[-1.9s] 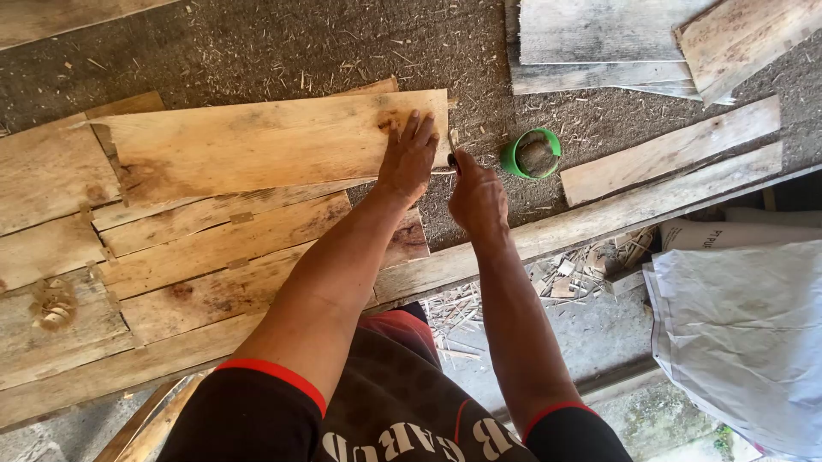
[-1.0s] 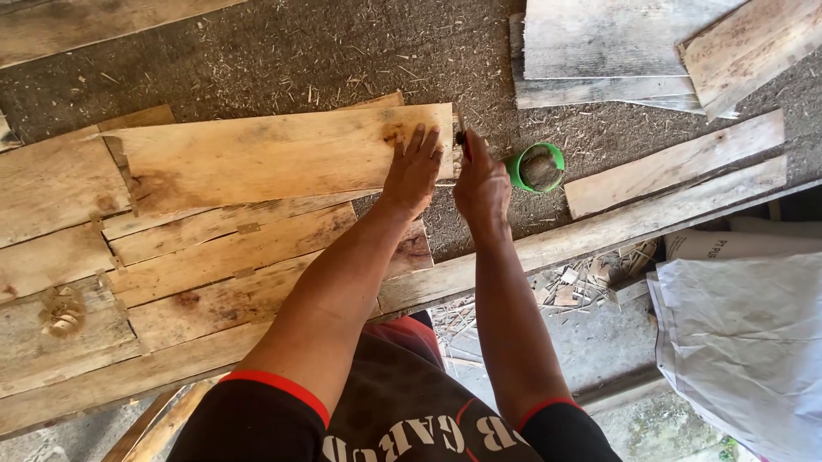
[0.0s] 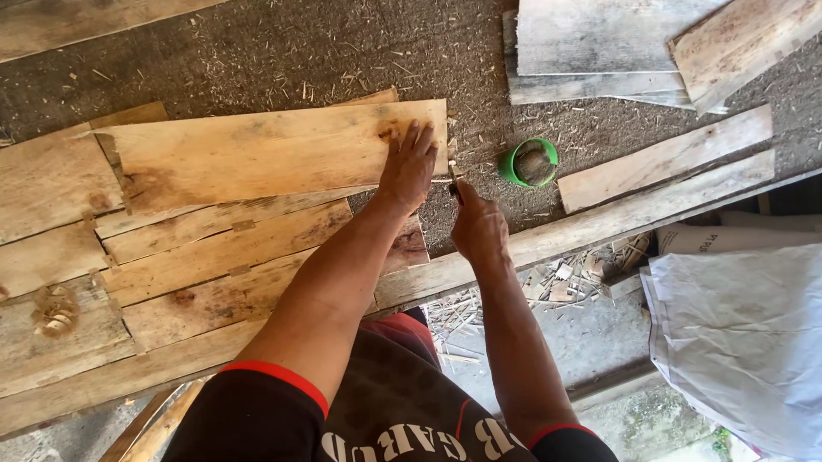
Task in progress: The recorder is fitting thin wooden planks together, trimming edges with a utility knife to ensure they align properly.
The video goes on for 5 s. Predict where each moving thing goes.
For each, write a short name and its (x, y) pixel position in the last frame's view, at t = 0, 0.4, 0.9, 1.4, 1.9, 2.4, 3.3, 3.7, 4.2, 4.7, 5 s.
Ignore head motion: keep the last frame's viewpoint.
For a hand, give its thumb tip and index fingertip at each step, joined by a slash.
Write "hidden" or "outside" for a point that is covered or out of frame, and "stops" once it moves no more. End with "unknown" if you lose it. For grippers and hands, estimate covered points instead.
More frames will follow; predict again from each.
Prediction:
wide yellowish wooden plank with a knot: (277, 153) (280, 157) (285, 154) (283, 155) (284, 153) (296, 152) (276, 169) (211, 178) (110, 266) (59, 348) (51, 349)
red utility knife: (455, 189) (464, 208) (466, 210) (464, 207) (487, 211) hidden hidden hidden hidden (466, 275) (466, 275)
left hand: (423, 167)/(434, 142) (418, 174)/(436, 144) (436, 157)/(439, 146) (435, 159)/(438, 146) (438, 157)/(439, 142) (318, 128)/(326, 96) (272, 137)/(276, 133) (168, 157)/(164, 151) (45, 350)/(35, 345) (25, 443)/(15, 448) (31, 455)/(19, 456)
right hand: (462, 198)/(456, 185) (472, 217)/(468, 200) (467, 219)/(467, 199) (468, 230)/(464, 193) (488, 220)/(484, 197) (477, 211)/(495, 177) (482, 187)/(483, 172) (471, 162)/(473, 161) (477, 144)/(459, 119) (485, 142)/(454, 115) (477, 146)/(446, 122)

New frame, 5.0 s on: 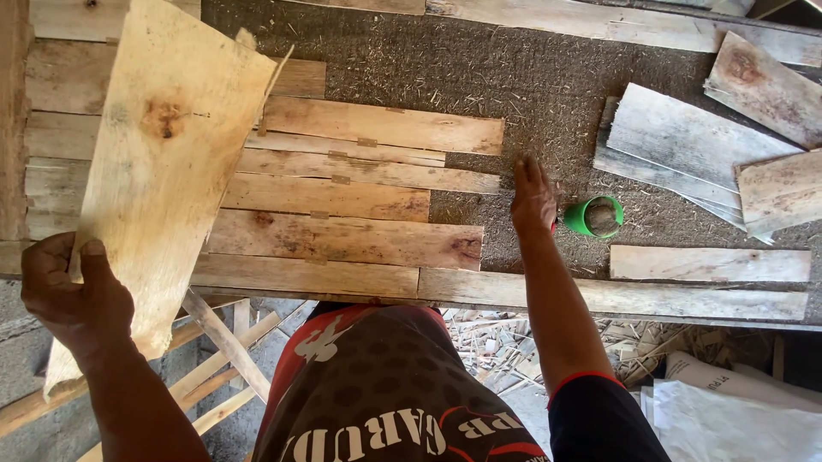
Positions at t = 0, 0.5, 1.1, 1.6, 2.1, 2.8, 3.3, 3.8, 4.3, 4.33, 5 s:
wide yellowish wooden plank with a knot: (154, 186) (108, 236) (192, 279) (218, 302) (188, 322) (232, 328) (244, 324) (268, 342) (251, 338) (248, 340) (261, 204)
left hand: (93, 261)/(85, 255) (59, 318)/(62, 322) (145, 271)/(141, 280) (203, 270)/(194, 269) (182, 285)/(177, 281) (202, 294)/(198, 294) (218, 288)/(212, 288) (252, 304)/(253, 302) (233, 305)/(228, 302) (232, 306)/(227, 303) (194, 254)/(190, 263)
right hand: (533, 188)/(514, 160) (537, 175)/(540, 171) (516, 331)/(527, 326) (410, 267)/(403, 268) (369, 321)/(368, 331) (416, 288)/(408, 298) (463, 264)/(431, 271) (414, 311)/(376, 276) (459, 246)/(409, 251) (456, 248)/(411, 254) (416, 288)/(414, 301)

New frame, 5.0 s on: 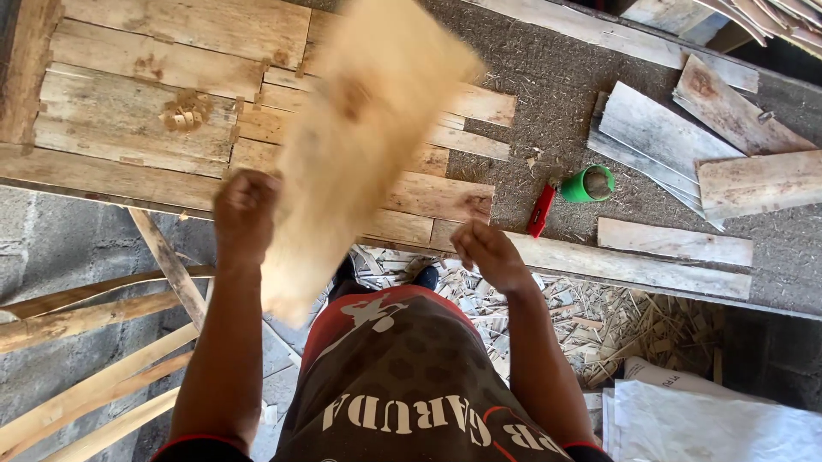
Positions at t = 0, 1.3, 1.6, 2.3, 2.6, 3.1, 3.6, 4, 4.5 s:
wide yellowish wooden plank with a knot: (344, 141) (300, 150) (308, 162) (310, 194) (347, 198) (344, 195) (355, 192) (352, 191) (347, 190)
red utility knife: (542, 209) (542, 209) (542, 209) (542, 209) (535, 203) (528, 195) (533, 208) (504, 200) (492, 194)
left hand: (279, 180)/(274, 188) (281, 182)/(271, 179) (281, 183)/(270, 186) (424, 173)/(418, 157) (433, 166)/(428, 165) (430, 168)/(420, 168) (429, 168)/(419, 168) (474, 225)/(476, 189) (470, 224)/(475, 186)
right hand: (464, 232)/(461, 245) (470, 230)/(465, 226) (464, 232)/(468, 219) (504, 184)/(496, 188) (541, 179)/(528, 184) (514, 212)/(531, 205) (525, 221)/(535, 215) (503, 223)/(513, 194) (494, 224)/(494, 192)

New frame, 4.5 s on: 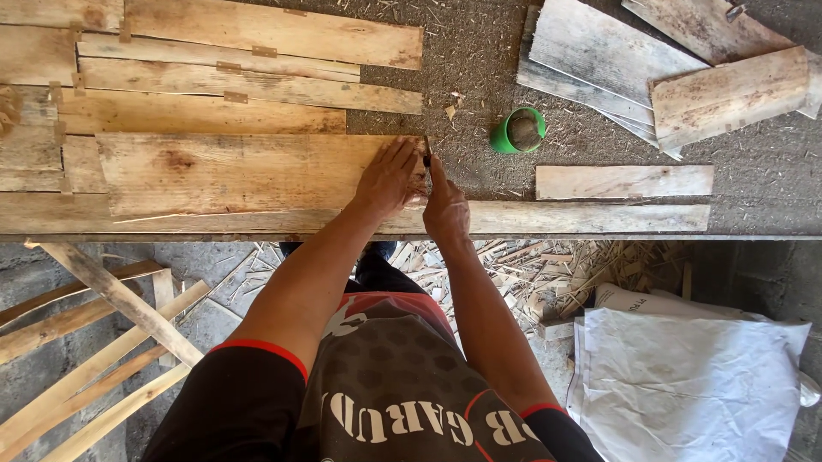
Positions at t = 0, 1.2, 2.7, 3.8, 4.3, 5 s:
red utility knife: (428, 162) (423, 171) (418, 156) (416, 156) (452, 153) (462, 133)
left hand: (414, 194)/(415, 149) (416, 189)/(414, 147) (411, 188)/(413, 145) (412, 190)/(412, 146) (409, 190)/(411, 146) (311, 197)/(310, 194)
right hand: (439, 192)/(434, 155) (444, 201)/(437, 173) (447, 200)/(432, 163) (447, 195)/(431, 157) (462, 191)/(451, 157) (455, 157)/(455, 157)

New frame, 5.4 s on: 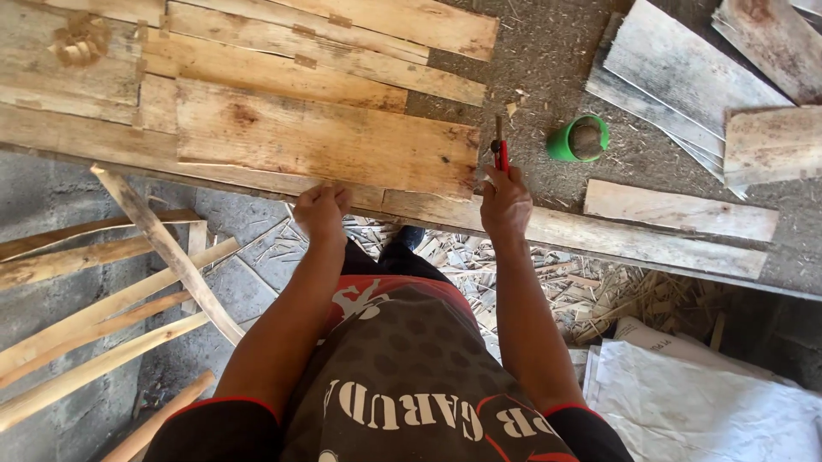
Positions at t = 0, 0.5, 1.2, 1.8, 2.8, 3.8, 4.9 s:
wide yellowish wooden plank with a knot: (327, 140) (323, 143) (258, 85) (434, 29) (486, 53) (468, 74) outside
red utility knife: (501, 154) (498, 158) (496, 162) (490, 214) (509, 167) (499, 190) (764, 94)
left hand: (327, 183)/(326, 184) (332, 179)/(332, 184) (374, 174)/(365, 149) (430, 77)/(425, 33) (440, 134)/(427, 115) (451, 95)/(443, 89) (571, 40)/(572, 20)
right hand: (487, 184)/(486, 168) (475, 185)/(487, 161) (480, 192)/(486, 168) (483, 185)/(473, 170) (493, 184)/(495, 189) (487, 212)/(489, 216) (704, 155)/(810, 100)

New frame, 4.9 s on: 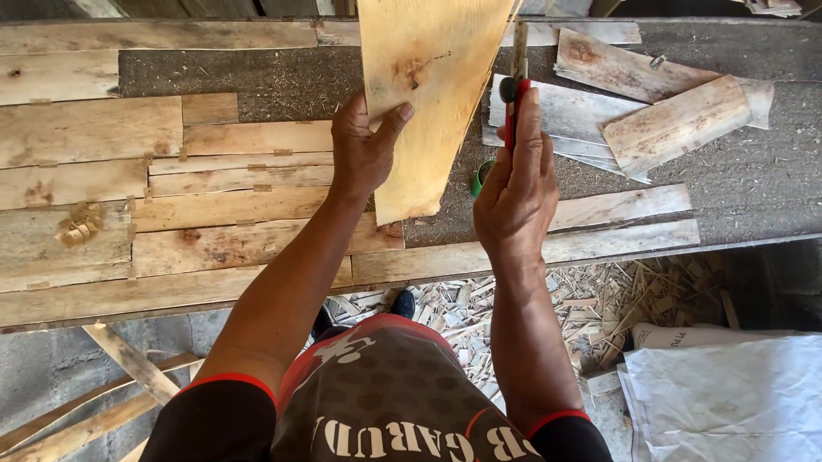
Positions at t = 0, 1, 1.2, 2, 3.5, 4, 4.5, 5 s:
wide yellowish wooden plank with a knot: (426, 58) (435, 63) (433, 66) (427, 84) (419, 84) stops
red utility knife: (515, 100) (505, 115) (489, 125) (472, 164) (473, 161) (471, 163) (471, 156) (460, 177)
right hand: (511, 146)/(535, 95) (510, 153)/(518, 114) (499, 165)/(499, 123) (478, 194)/(481, 157) (482, 191)/(483, 154) (479, 193)/(480, 159) (482, 185)/(480, 154) (464, 205)/(468, 171)

